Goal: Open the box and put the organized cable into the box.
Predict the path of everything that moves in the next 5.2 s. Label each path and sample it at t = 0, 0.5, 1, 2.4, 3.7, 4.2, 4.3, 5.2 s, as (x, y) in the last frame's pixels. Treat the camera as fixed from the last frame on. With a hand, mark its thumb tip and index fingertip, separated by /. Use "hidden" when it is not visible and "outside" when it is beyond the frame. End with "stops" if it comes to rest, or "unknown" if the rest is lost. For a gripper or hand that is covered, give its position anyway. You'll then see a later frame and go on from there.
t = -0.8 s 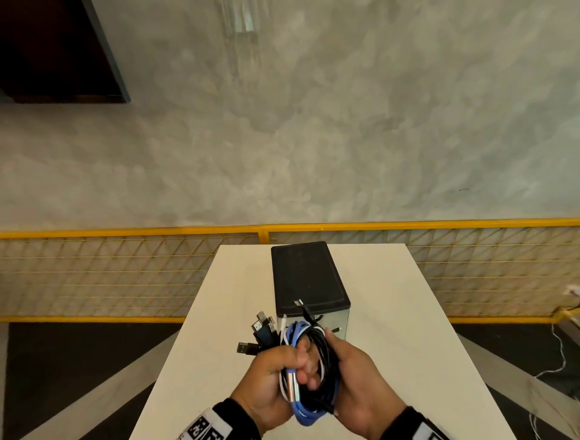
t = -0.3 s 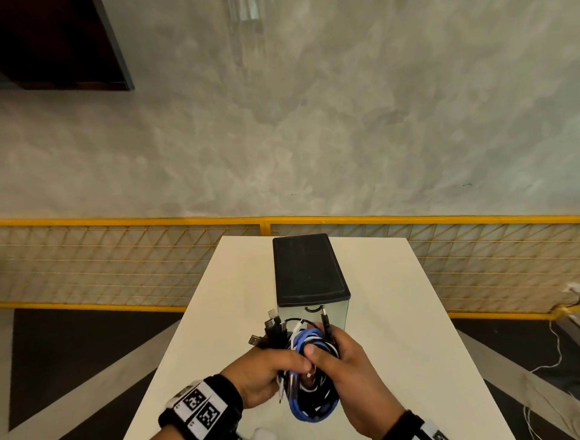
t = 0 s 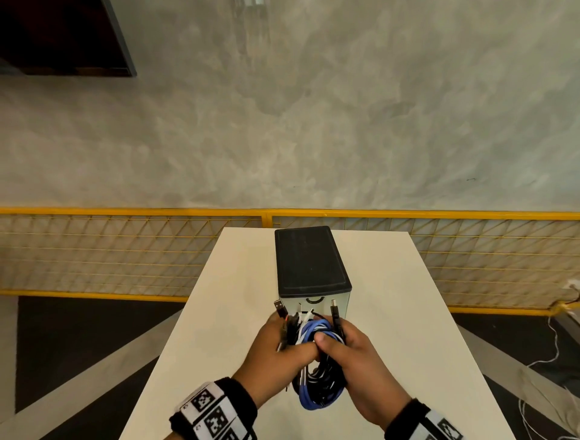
bundle of blue, black and white cables: (316, 361) (321, 344) (314, 339) (302, 352) (286, 343) (288, 371) (288, 373) (290, 349)
left hand: (319, 342)/(319, 324) (320, 324)/(322, 303) (314, 319)/(321, 304) (303, 333)/(313, 326) (283, 323)/(288, 308) (292, 355)/(303, 337) (293, 356)/(303, 331) (288, 322)/(297, 315)
right hand: (316, 335)/(310, 319) (320, 320)/(315, 307) (317, 296)/(302, 295) (335, 287)/(285, 306) (323, 325)/(306, 322) (295, 335)/(287, 324) (296, 332)/(286, 326) (304, 300)/(291, 307)

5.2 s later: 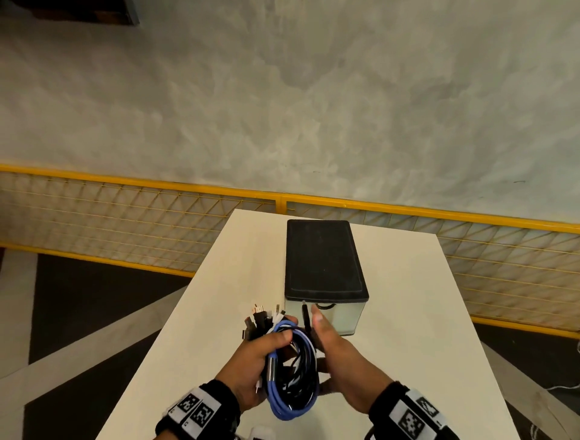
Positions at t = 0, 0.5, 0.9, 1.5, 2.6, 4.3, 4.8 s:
bundle of blue, black and white cables: (290, 367) (289, 363) (287, 350) hidden hidden hidden (311, 394)
left hand: (291, 337)/(302, 328) (291, 337)/(301, 329) (290, 324)/(299, 317) unknown
right hand: (313, 313)/(297, 316) (321, 336)/(323, 299) (313, 337)/(318, 319) unknown

